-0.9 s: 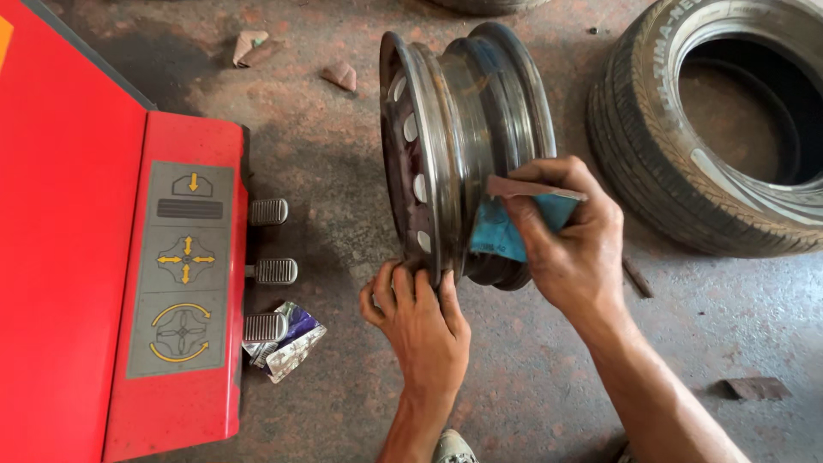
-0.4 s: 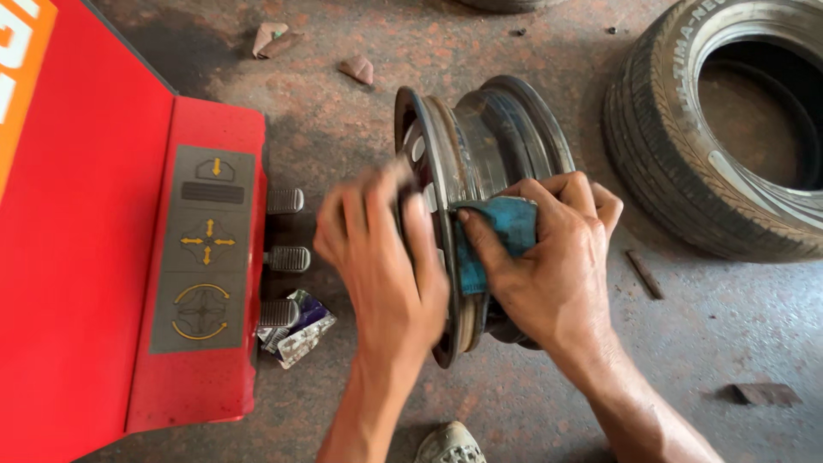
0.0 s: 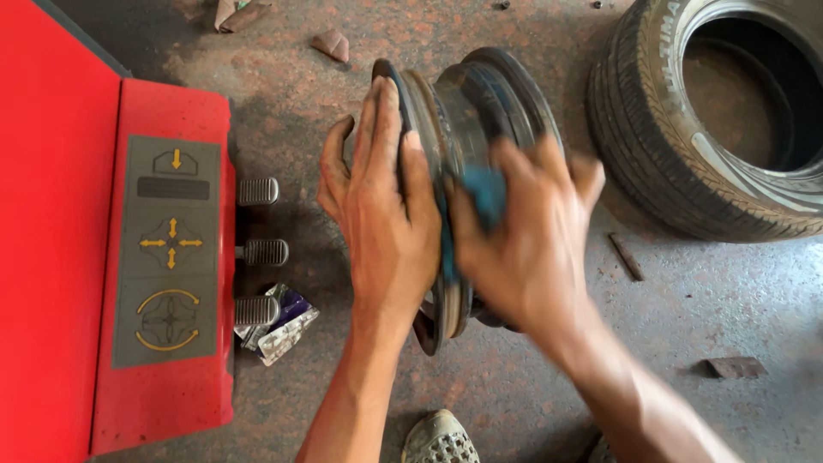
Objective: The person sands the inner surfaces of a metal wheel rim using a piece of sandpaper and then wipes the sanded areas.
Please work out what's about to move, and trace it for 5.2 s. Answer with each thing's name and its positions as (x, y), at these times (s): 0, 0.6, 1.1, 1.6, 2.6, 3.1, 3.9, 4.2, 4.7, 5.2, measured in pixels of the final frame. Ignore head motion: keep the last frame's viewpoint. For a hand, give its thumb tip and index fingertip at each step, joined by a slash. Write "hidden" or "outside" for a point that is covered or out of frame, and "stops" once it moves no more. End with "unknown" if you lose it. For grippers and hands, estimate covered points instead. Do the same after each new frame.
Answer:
dark metal wheel rim: (465, 199) (469, 190) (472, 175) (468, 175) (479, 171) (471, 183) (475, 163) (473, 151) (472, 149) (462, 161)
blue-backed piece of sandpaper: (472, 216) (434, 64) (455, 256) hidden hidden hidden hidden hidden (421, 33) (424, 58)
left hand: (413, 146)/(391, 92) (415, 128)/(400, 76) (409, 74)/(394, 42) (409, 84)/(393, 43) (398, 70)/(392, 35) (401, 97)/(393, 56) (396, 44)/(389, 19) (392, 16)/(385, 6) (382, 26)/outside (435, 239)/(434, 250)
right hand: (459, 179)/(475, 167) (437, 89)/(455, 65) (455, 181)/(467, 172) (455, 170)/(468, 149) (450, 144)/(448, 126) (415, 74)/(420, 62) (453, 136)/(456, 127) (457, 137)/(455, 132) (426, 57)/(428, 42) (419, 55)/(423, 36)

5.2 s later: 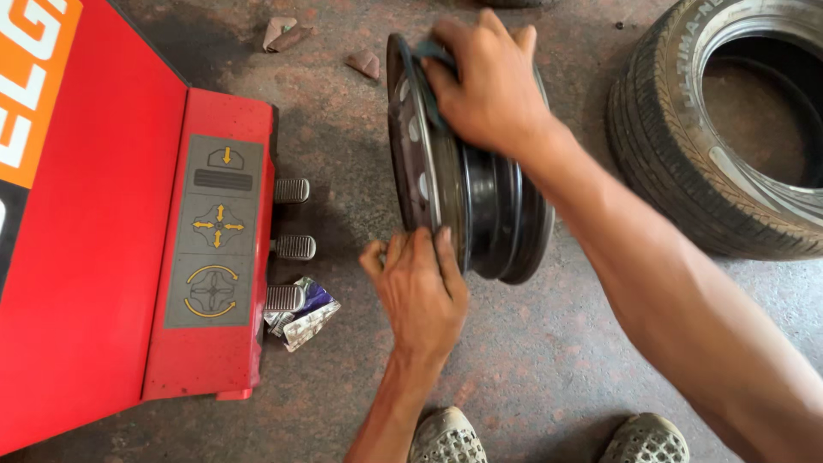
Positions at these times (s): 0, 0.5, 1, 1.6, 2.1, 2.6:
dark metal wheel rim: (468, 159) (460, 200) (457, 176) (457, 176) (453, 172) (462, 174)
blue-backed piece of sandpaper: (437, 71) (443, 153) (460, 263) (438, 173) (434, 159) hidden
left hand: (442, 228)/(442, 239) (411, 161)/(391, 120) (391, 115)/(374, 84) (387, 115)/(374, 85) (397, 122)/(374, 85) (400, 111)/(382, 73)
right hand: (433, 68)/(437, 52) (435, 152)/(440, 139) (455, 219)/(447, 201) (431, 155)/(430, 137) (437, 147)/(437, 131) (435, 141)/(434, 127)

